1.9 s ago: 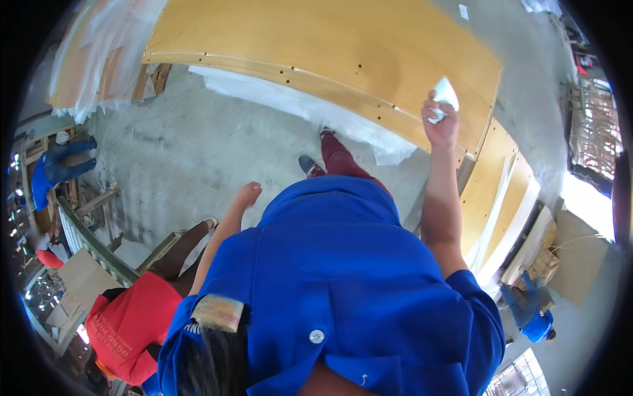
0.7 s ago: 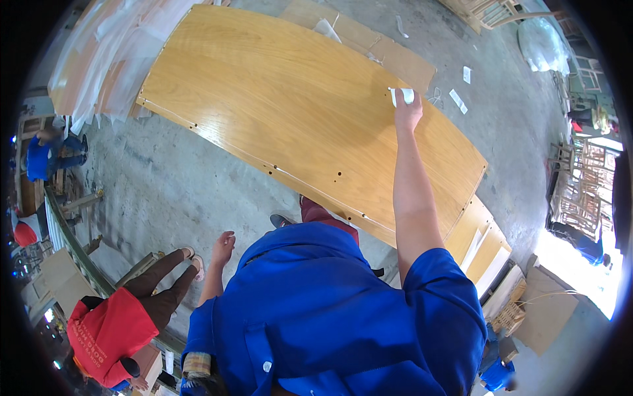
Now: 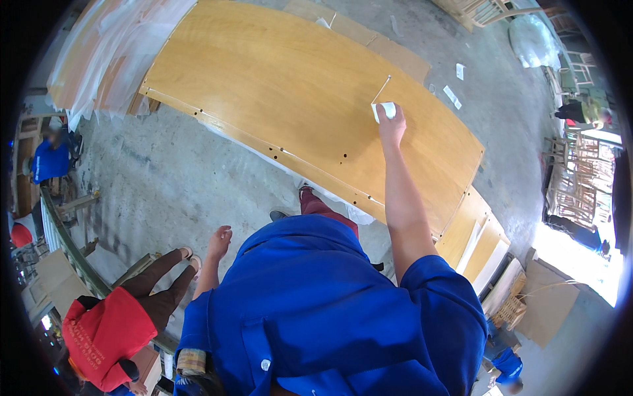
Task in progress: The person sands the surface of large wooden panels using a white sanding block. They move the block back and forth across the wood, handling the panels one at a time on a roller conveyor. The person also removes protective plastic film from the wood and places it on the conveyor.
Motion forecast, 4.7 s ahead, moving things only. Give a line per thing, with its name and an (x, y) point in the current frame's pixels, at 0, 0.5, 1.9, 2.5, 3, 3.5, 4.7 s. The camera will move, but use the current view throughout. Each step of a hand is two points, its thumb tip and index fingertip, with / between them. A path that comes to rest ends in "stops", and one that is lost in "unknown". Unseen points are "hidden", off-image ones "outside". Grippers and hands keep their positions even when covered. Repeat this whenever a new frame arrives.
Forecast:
small white pouch-like block: (385, 111) (365, 145) (295, 126) (250, 331) (272, 389) outside outside
left hand: (231, 229)/(231, 226) (228, 246)/(228, 243) (268, 285)/(268, 282) (337, 334)/(337, 329) (341, 381)/(341, 378) outside outside
right hand: (377, 104)/(386, 105) (359, 139)/(369, 137) (297, 129)/(280, 122) (243, 330)/(248, 336) (263, 390)/(272, 391) outside outside

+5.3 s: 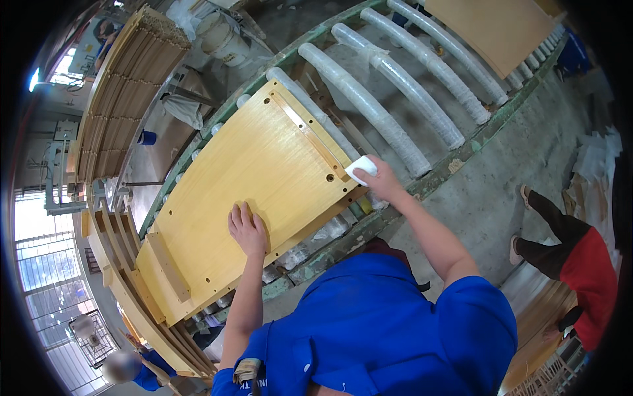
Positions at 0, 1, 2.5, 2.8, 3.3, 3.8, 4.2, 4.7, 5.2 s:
small white pouch-like block: (361, 169) (283, 74) (323, 111) (344, 129) (368, 161) (389, 151) (376, 154) (296, 176) (184, 213)
left hand: (255, 215)/(245, 203) (259, 218)/(247, 206) (258, 215)/(246, 204) (258, 214)/(246, 204) (257, 213)/(245, 202) (264, 209)/(250, 198) (285, 184)/(269, 171) (189, 258)/(187, 254) (193, 267)/(182, 260)
right hand: (356, 169)/(359, 161) (272, 76)/(283, 67) (313, 116)/(323, 107) (333, 136)/(343, 125) (358, 168)/(367, 157) (393, 141)/(378, 141) (385, 140)/(360, 141) (300, 161)/(284, 171) (176, 211)/(182, 206)

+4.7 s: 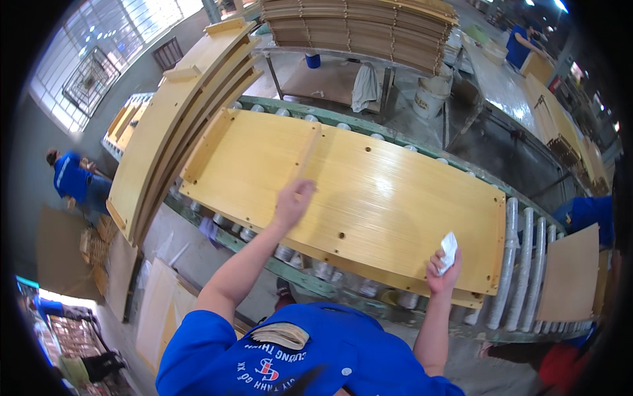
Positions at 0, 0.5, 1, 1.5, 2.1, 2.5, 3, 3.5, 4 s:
small white pouch-like block: (447, 252) (340, 157) (319, 155) (297, 219) (332, 148) (333, 137) (329, 151) (313, 201) (306, 222)
left hand: (312, 189)/(313, 184) (276, 189)/(275, 172) stops
right hand: (458, 249)/(446, 242) (341, 148)/(344, 151) (315, 151)/(325, 152) (292, 215)/(303, 212) (328, 142)/(336, 147) (328, 132)/(338, 139) (325, 146)/(334, 152) (308, 196)/(318, 199) (301, 216)/(310, 220)

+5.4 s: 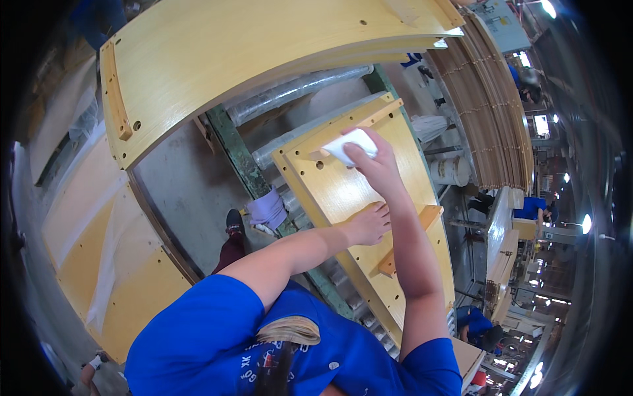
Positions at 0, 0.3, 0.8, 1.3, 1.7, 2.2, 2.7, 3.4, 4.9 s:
small white pouch-like block: (351, 148) (313, 143) (308, 143) (360, 113) (362, 110) (388, 98) (400, 92) (359, 109) (410, 116)
left hand: (385, 236)/(395, 220) (390, 233)/(398, 221) (388, 232)/(399, 218) (383, 237)/(392, 228) (383, 238)/(391, 228) (383, 239)/(390, 231) (385, 242)/(389, 235) (385, 239)/(388, 232) (382, 244)/(385, 237)
right hand: (347, 144)/(342, 136) (304, 148)/(312, 135) (300, 148)/(314, 142) (348, 114)/(361, 111) (354, 111)/(365, 111) (380, 96)/(392, 100) (393, 90)/(404, 95) (351, 103)/(357, 105) (410, 108)/(408, 113)

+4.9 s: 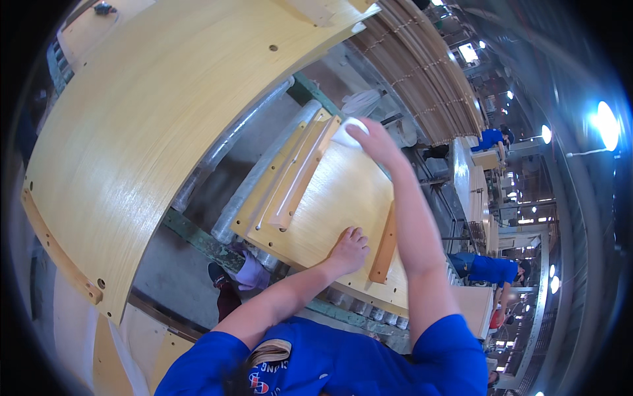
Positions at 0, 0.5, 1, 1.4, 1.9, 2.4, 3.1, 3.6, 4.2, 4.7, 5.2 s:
small white pouch-like block: (350, 133) (357, 234) (272, 236) (279, 240) (281, 241) (320, 264) (353, 284) (369, 291) (393, 303) (398, 305) (415, 311)
left hand: (363, 257)/(364, 248) (305, 288)/(309, 283) (199, 318)/(197, 314) (189, 325)/(185, 324) (192, 306)/(192, 304) (197, 297)/(197, 294) (333, 292)/(341, 290) (337, 290)/(347, 278) (346, 287)/(356, 263) (344, 286)/(360, 260) (342, 284)/(358, 255)
right hand: (348, 127)/(346, 129) (367, 225)/(356, 226) (271, 235)/(270, 224) (276, 239)/(278, 228) (278, 241)/(282, 230) (318, 263)/(319, 255) (352, 283)/(354, 278) (370, 289)/(370, 287) (396, 300)/(395, 299) (401, 303)/(398, 302) (418, 308)/(416, 308)

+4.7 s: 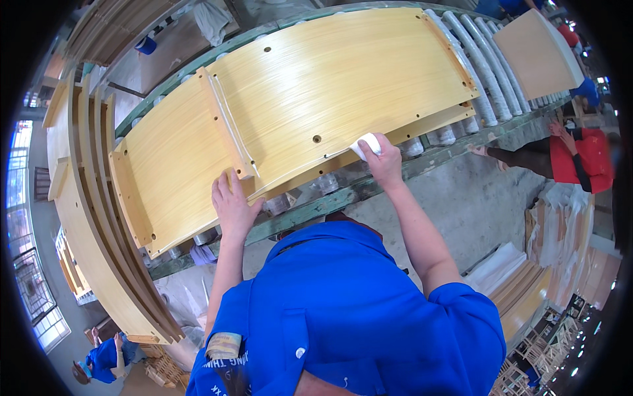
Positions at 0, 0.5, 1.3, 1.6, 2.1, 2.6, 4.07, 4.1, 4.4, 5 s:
small white pouch-like block: (366, 146) (428, 120) (450, 112) (469, 104) (479, 101) (483, 103) (395, 218) (401, 224) (436, 274) (425, 248)
left hand: (258, 201)/(230, 171) (255, 199)/(224, 170) (254, 203)/(216, 172) (253, 205)/(213, 174) (252, 205)/(214, 169) (250, 193)/(221, 169) (170, 203)/(171, 203) (180, 198)/(180, 200) (304, 192)/(304, 193) (311, 264)/(307, 263)
right hand: (361, 142)/(367, 138) (426, 113)/(430, 113) (450, 105)/(451, 108) (470, 97)/(471, 102) (479, 93)/(481, 101) (487, 96)/(487, 102) (415, 215)/(397, 201) (421, 221)/(404, 207) (452, 275)/(447, 259) (430, 235)/(413, 239)

